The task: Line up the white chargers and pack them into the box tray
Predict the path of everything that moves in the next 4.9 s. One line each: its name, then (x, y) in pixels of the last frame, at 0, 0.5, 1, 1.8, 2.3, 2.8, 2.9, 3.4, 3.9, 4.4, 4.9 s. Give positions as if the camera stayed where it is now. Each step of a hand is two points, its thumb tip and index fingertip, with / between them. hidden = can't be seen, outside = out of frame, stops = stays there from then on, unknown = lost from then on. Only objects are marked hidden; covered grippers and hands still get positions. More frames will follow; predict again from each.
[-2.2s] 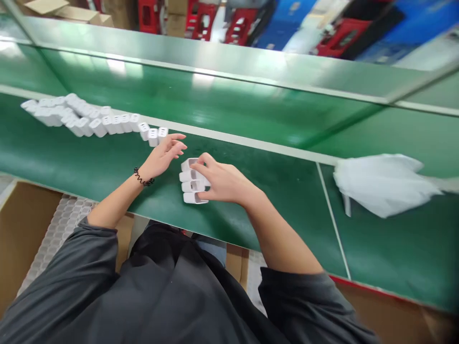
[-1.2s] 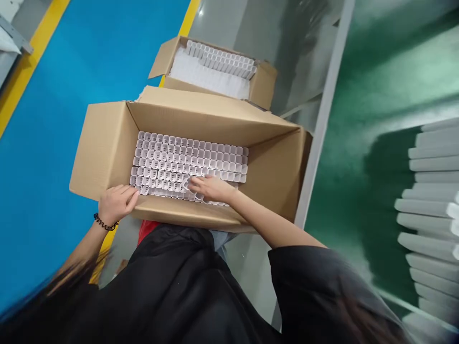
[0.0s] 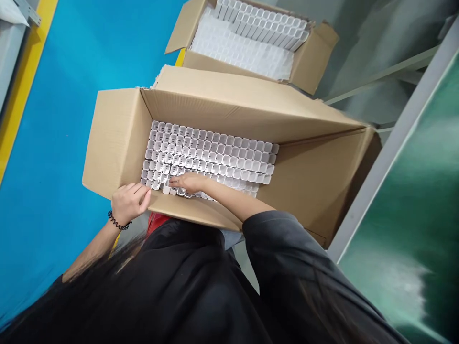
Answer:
bunch of white charger shells: (176, 187) (174, 190) (173, 186) (179, 188) (189, 188) (188, 185) (189, 185) (188, 183) (188, 186) (190, 187) (185, 187)
left hand: (149, 190)/(148, 192) (149, 189)/(148, 191) (162, 184)/(167, 179) (171, 180)/(173, 180) (182, 191)/(180, 186) (182, 190)/(180, 185) (182, 190)/(181, 185) (176, 185)/(173, 179) (179, 187)/(175, 182) (178, 190)/(178, 184) (171, 193)/(170, 187)
right hand: (185, 187)/(170, 187) (178, 188)/(170, 189) (178, 190)/(170, 191) (187, 190)/(175, 189) (200, 193)/(193, 190) (198, 186)/(193, 185) (198, 189)/(193, 188) (206, 186)/(200, 186) (196, 189)/(190, 187) (198, 192)/(192, 186) (194, 192)/(187, 188)

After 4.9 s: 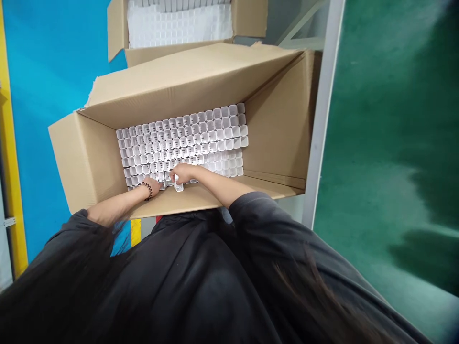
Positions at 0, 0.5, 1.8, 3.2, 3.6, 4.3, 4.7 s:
bunch of white charger shells: (172, 182) (178, 180) (178, 179) (180, 183) (181, 183) (177, 183) (185, 179)
left hand: (162, 192)/(160, 187) (167, 188)/(171, 183) (167, 193)/(166, 186) (168, 187)/(173, 180) stops
right hand: (179, 184)/(173, 182) (182, 179)/(178, 177) (184, 181)/(189, 178) (190, 186)/(180, 184) (177, 188)/(185, 185) unknown

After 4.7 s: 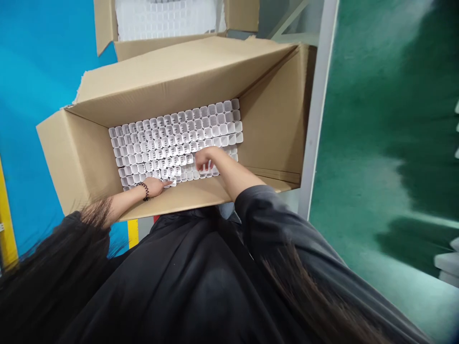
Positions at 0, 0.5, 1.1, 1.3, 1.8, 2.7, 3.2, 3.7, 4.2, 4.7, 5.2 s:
left hand: (163, 187)/(170, 182) (163, 187)/(169, 181) (165, 188)/(170, 181) (165, 187)/(170, 181) (165, 186)/(170, 179) (278, 299)/(281, 298) unknown
right hand: (195, 173)/(197, 172) (194, 173)/(198, 173) (184, 182)/(187, 182) (181, 183)/(184, 183) (178, 183)/(181, 183) (291, 156)/(275, 143) outside outside outside outside outside

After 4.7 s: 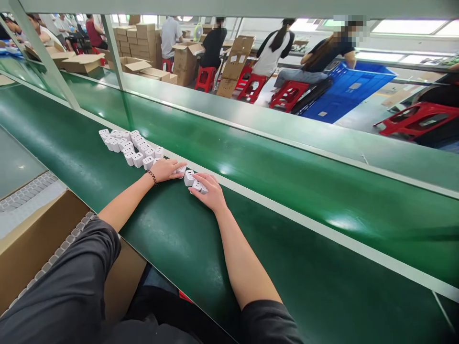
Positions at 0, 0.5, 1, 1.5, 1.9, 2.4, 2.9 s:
row of white chargers: (188, 178) (179, 184) (174, 183) (161, 191) (141, 191) (122, 173) (116, 162)
left hand: (181, 175)/(184, 164) (171, 187)/(174, 174) (163, 185)/(163, 165) (154, 194)/(153, 181) (137, 188)/(136, 173) (96, 152)/(101, 151) (86, 144)/(98, 144)
right hand: (190, 188)/(190, 176) (181, 194)/(182, 183) (184, 193)/(189, 169) (166, 200)/(165, 186) (143, 201)/(145, 188) (123, 180)/(130, 169) (116, 174)/(122, 158)

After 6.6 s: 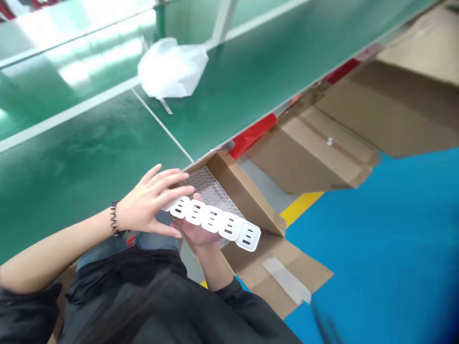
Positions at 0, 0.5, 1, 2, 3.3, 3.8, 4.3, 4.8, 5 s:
row of white chargers: (204, 216) outside outside outside outside outside outside outside outside
white charger: (248, 237) outside outside (35, 193) (3, 191) outside outside (1, 196) outside
left hand: (178, 232)/(192, 185) outside outside outside outside (10, 218)/(4, 206) (22, 217)/(5, 215) (10, 217)/(0, 200) (5, 223)/(3, 207)
right hand: (215, 203)/(186, 186) outside outside (35, 191)/(24, 185) outside/(2, 191) outside outside (2, 203)/outside outside

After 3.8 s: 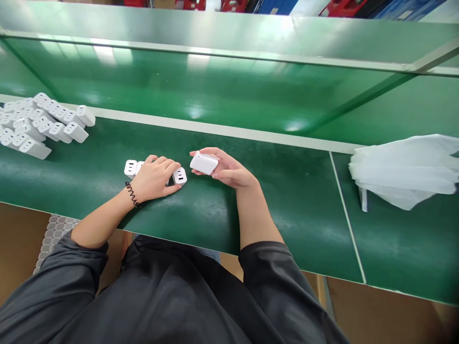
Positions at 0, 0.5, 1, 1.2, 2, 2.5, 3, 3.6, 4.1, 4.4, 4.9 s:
row of white chargers: (156, 173) (157, 174) (155, 173) (155, 173) (154, 173) (154, 174) (154, 173) (154, 173) (155, 173) (157, 173) (166, 175)
white charger: (204, 163) (209, 163) (201, 172) (201, 174) (193, 179) (190, 176) (191, 177) (190, 176) (188, 179) (188, 179) (195, 179)
left hand: (180, 183)/(179, 169) (190, 191)/(176, 177) (186, 185)/(187, 167) (178, 186)/(183, 172) (141, 188)/(150, 159) (135, 177)/(140, 161) (146, 180)/(144, 166) (132, 168)/(145, 168) (138, 180)/(150, 155) (149, 185)/(157, 159) (167, 183)/(166, 164)
right hand: (211, 175)/(200, 153) (212, 178)/(201, 152) (206, 182)/(195, 163) (209, 181)/(192, 159) (193, 181)/(184, 174) (193, 181)/(183, 167) (193, 180)/(182, 166) (193, 181)/(181, 167) (183, 191)/(176, 169) (179, 189)/(173, 168) (177, 186)/(176, 171)

